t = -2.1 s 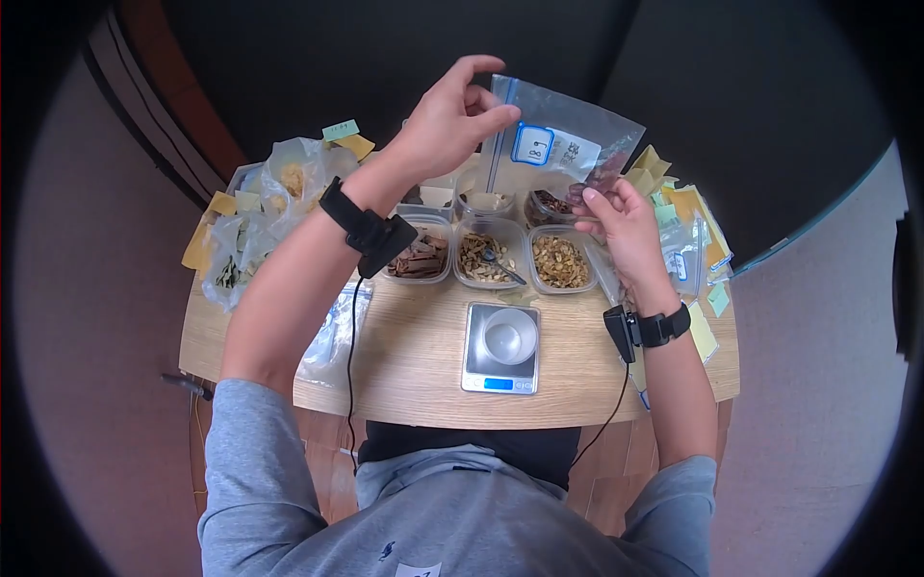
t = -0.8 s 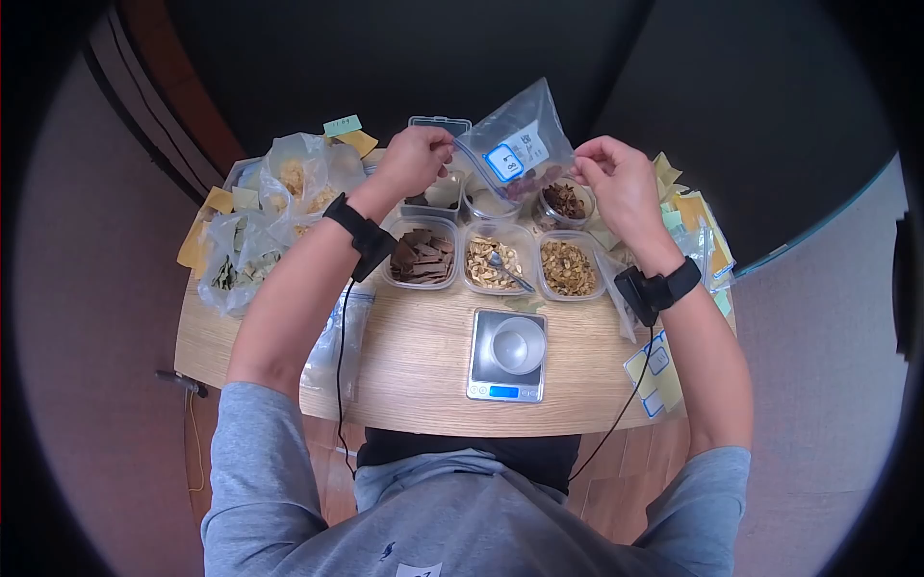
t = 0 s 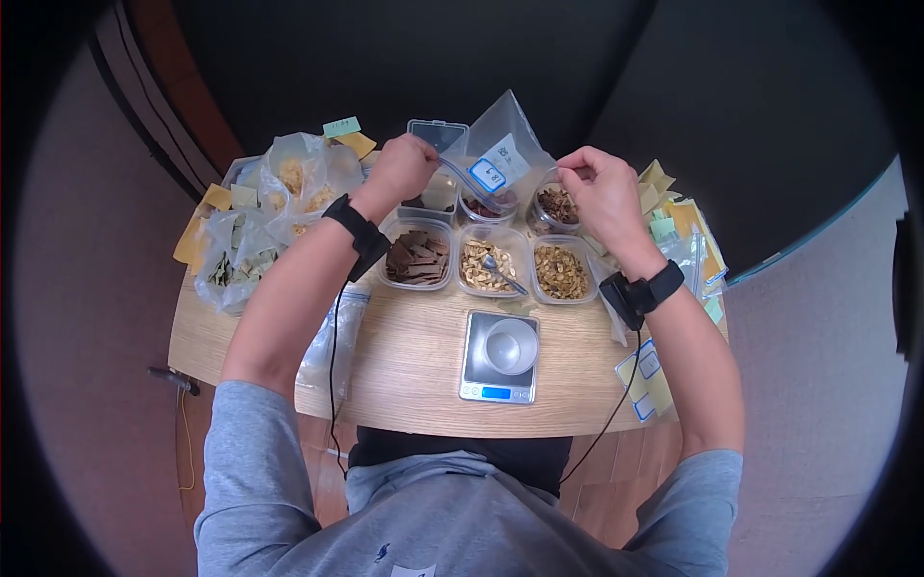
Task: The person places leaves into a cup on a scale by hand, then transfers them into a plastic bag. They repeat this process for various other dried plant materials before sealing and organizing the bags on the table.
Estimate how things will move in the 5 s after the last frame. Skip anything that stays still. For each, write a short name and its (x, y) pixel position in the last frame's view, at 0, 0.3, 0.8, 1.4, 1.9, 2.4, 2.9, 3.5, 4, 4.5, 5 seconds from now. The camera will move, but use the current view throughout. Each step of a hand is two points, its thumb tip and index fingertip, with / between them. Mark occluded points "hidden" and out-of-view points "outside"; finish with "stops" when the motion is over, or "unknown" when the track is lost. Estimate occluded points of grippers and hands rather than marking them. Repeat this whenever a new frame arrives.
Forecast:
clear zip bag labeled 18 g: (500, 156) (491, 163) (491, 156) (487, 154) (493, 153) (511, 152) (280, 446) (270, 380) (332, 384) (345, 364) (345, 364)
clear zip bag labeled 29 g: (614, 310) (614, 310) (614, 310) (614, 310) (614, 310) (614, 310) (614, 310) (614, 310) (614, 310) (639, 297) (665, 314)
left hand: (436, 165)/(434, 162) (432, 165)/(429, 162) (433, 164)/(430, 161) (437, 169)/(430, 167) (438, 166)/(430, 166) (436, 138)/(433, 145) (356, 185)/(354, 187) (339, 275)/(337, 271) (334, 313)/(326, 285) (356, 343)/(348, 289) (563, 345)/(579, 290)
right hand: (565, 168)/(563, 165) (562, 172)/(560, 168) (566, 162)/(564, 157) (546, 156)/(546, 157) (553, 162)/(554, 161) (571, 164)/(576, 169) (381, 413)/(385, 411) (324, 386)/(332, 397) (479, 433)/(485, 424) (654, 308)/(659, 305) (710, 305)/(699, 302)

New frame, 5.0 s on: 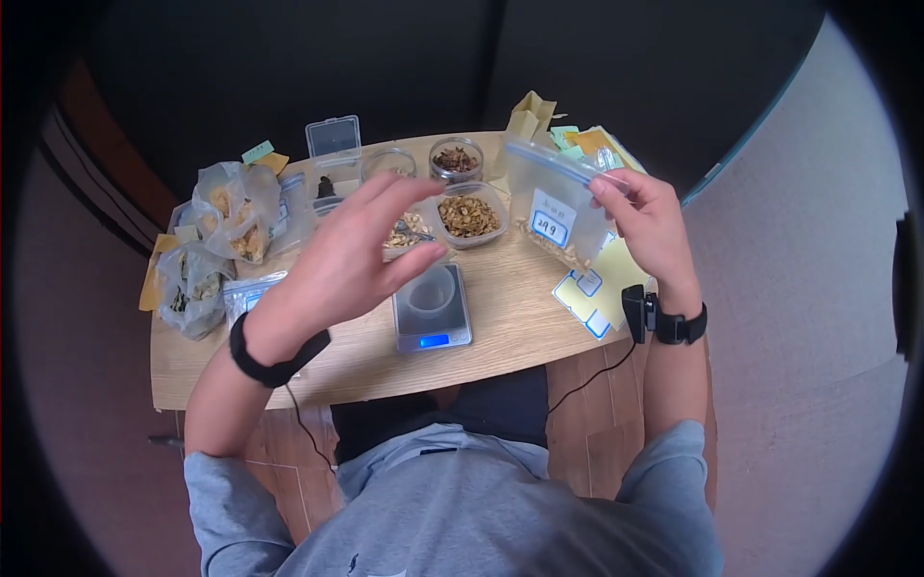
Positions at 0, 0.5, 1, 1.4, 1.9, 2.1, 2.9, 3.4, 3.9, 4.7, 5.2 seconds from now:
clear zip bag labeled 29 g: (559, 209) (549, 265) (556, 271) (535, 326) (487, 262) (448, 232) (444, 170) (467, 169) (440, 173) (404, 170) (391, 167)
left hand: (437, 247)/(437, 195) (557, 248)/(537, 246) (577, 239)/(563, 266) (581, 279)/(548, 296) (432, 218)/(407, 239) (361, 163)/(360, 172) (444, 69)/(443, 64) (398, 134)/(400, 135) (365, 175)/(367, 170) (346, 194)/(348, 189) (338, 197)/(342, 191)
right hand: (596, 183)/(589, 187) (582, 220)/(579, 220) (602, 207)/(602, 209) (567, 246)/(551, 280) (557, 237)/(554, 266) (536, 197)/(530, 235) (487, 177)/(462, 207) (517, 177)/(503, 175) (484, 170)/(481, 168) (444, 146)/(439, 144) (423, 141)/(419, 139)

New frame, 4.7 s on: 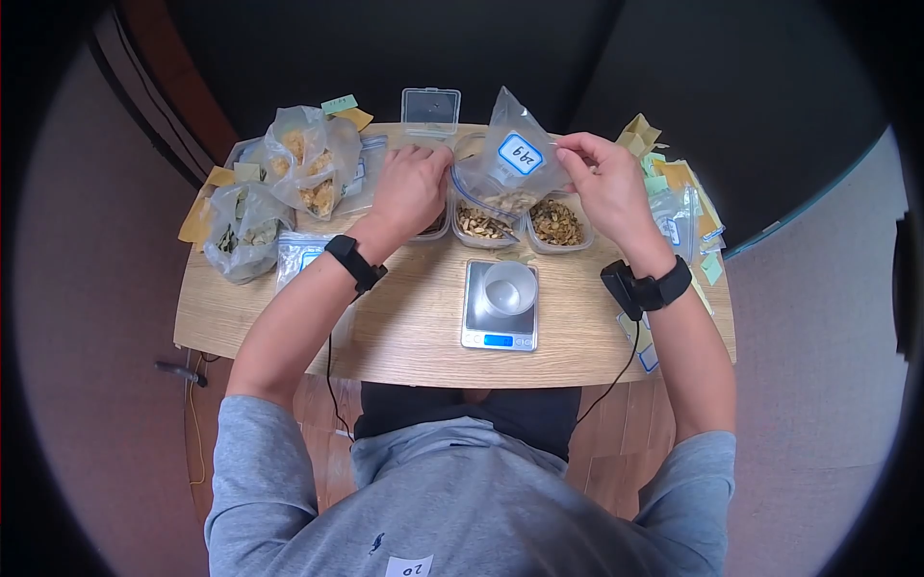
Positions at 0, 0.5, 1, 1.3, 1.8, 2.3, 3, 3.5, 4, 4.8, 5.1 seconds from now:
clear zip bag labeled 29 g: (510, 162) (497, 155) (500, 154) (508, 149) (495, 173) (336, 278) (338, 311) stops
clear zip bag labeled 24 g: (673, 221) (673, 221) (673, 221) (673, 221) (673, 221) (673, 221) (673, 221) (673, 221) (670, 227) (686, 222) (595, 232)
left hand: (441, 171)/(444, 166) (433, 172)/(437, 166) (433, 168)/(436, 163) (438, 168)/(440, 163) (403, 130)/(403, 135) (292, 207)/(297, 222) (316, 237)/(327, 219) (332, 276)/(327, 260) (376, 265)/(365, 252) (543, 247)/(544, 183) (587, 169)/(590, 110)
right hand: (564, 151)/(556, 146) (547, 140)/(539, 137) (561, 135)/(552, 134) (567, 133)/(558, 131) (571, 179)/(574, 186) (368, 326)/(377, 327) (367, 380)/(368, 383) (701, 239)/(707, 241) (699, 240)/(700, 244) (728, 188)/(722, 191) (624, 170)/(624, 163)

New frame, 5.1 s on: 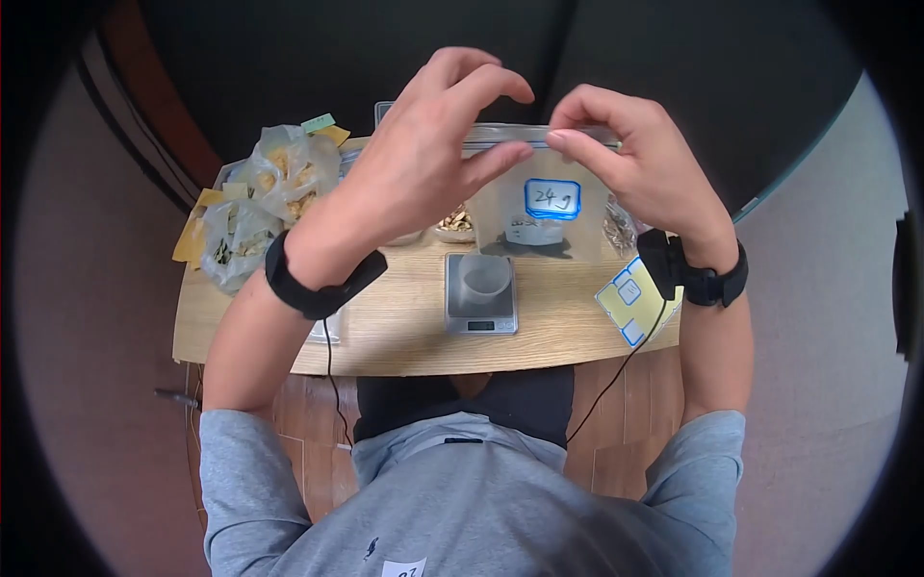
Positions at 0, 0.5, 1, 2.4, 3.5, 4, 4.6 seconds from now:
clear zip bag labeled 24 g: (541, 195) (497, 170) (498, 106) (393, 123) (379, 111) (384, 84) (289, 284)
left hand: (526, 141)/(520, 92) (497, 117)/(480, 99) (474, 64)/(463, 74) (379, 142)/(381, 156) (374, 145)/(374, 158) (362, 112)/(366, 126) (280, 220)/(293, 214)
right hand: (558, 138)/(560, 134) (507, 120)/(514, 103) (510, 183)/(507, 158) (440, 120)/(443, 113) (437, 98)/(435, 102) (464, 95)/(469, 98) (343, 319)/(347, 332)

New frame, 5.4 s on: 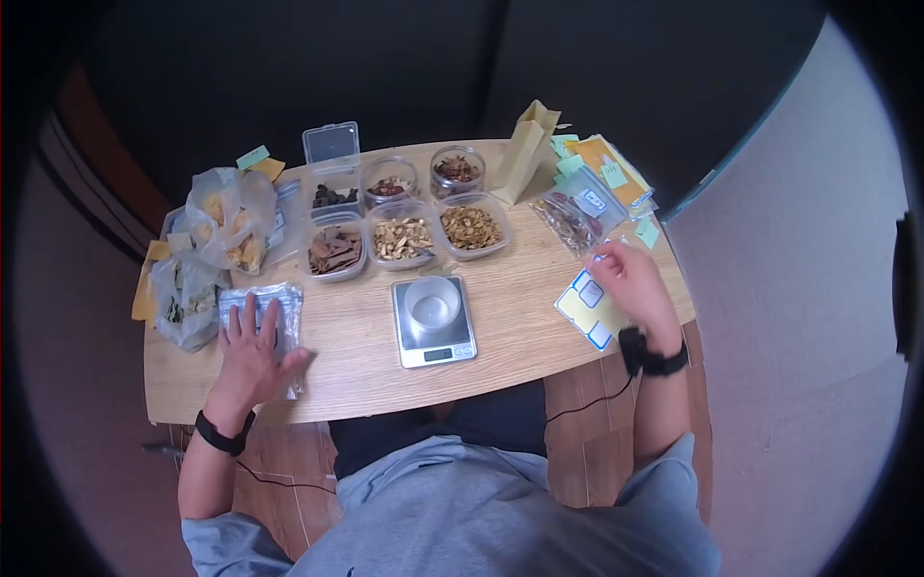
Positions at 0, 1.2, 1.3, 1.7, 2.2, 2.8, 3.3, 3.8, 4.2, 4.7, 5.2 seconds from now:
clear zip bag labeled 20.5 g: (585, 206) (614, 168) (613, 157) (472, 232) (373, 270) (366, 292) (347, 253) (362, 243) (387, 147) (454, 125) (485, 95)
left hand: (298, 351)/(268, 303) (313, 322)/(293, 254) (333, 308)/(317, 235) (460, 199)/(446, 173) (364, 246)/(375, 271) (360, 234)/(359, 260) (316, 195)/(315, 205) (354, 234)/(347, 191) (360, 131)/(343, 114) (420, 90)/(419, 105) (428, 65)/(416, 77)
right hand: (589, 268)/(596, 259) (633, 166)/(628, 170) (639, 154)/(629, 157) (518, 185)/(500, 191) (389, 224)/(380, 219) (354, 213)/(369, 249) (385, 203)/(394, 240) (369, 171)/(372, 205) (449, 154)/(457, 149) (481, 213)/(459, 199) (523, 173)/(507, 158)

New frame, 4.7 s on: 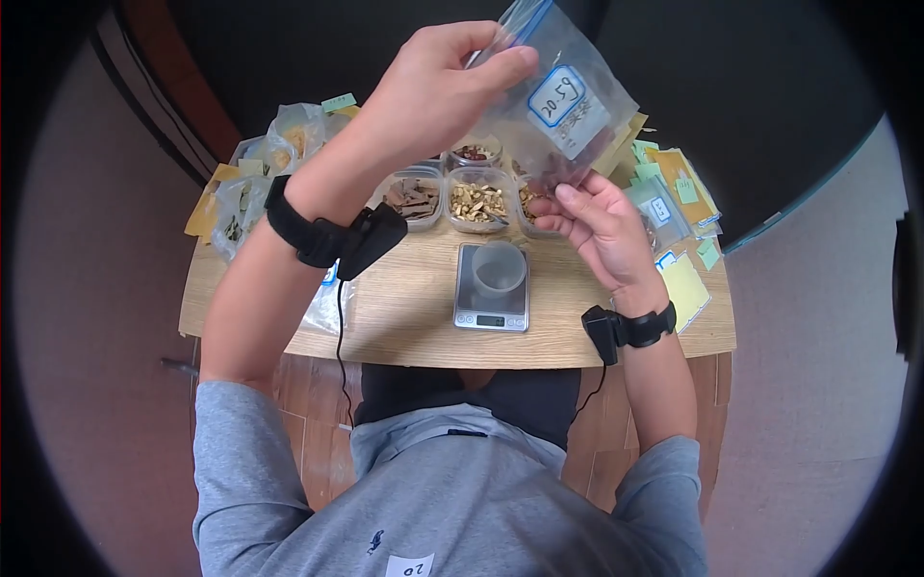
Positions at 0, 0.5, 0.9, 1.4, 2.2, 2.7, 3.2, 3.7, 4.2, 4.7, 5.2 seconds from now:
clear zip bag labeled 20.5 g: (556, 101) (589, 78) (557, 100) (500, 108) (479, 97) (482, 96) (475, 97) (479, 92) (504, 82) (306, 273) (324, 275)
left hand: (537, 58)/(529, 73) (547, 39)/(532, 47) (505, 81)/(496, 83) (463, 115)/(465, 125) (456, 123)/(458, 132) (452, 124)/(457, 133) (452, 125)/(458, 133) (453, 124)/(458, 131) (438, 77)/(443, 89) (285, 203)/(298, 200) (318, 221)/(326, 221)
right hand: (567, 187)/(548, 171) (612, 158)/(599, 142) (577, 154)/(575, 143) (544, 134)/(542, 123) (525, 87)/(522, 86) (522, 87)/(529, 91) (515, 92)/(512, 92) (524, 89)/(522, 91) (549, 102)/(552, 111) (428, 352)/(422, 336) (582, 343)/(568, 343)

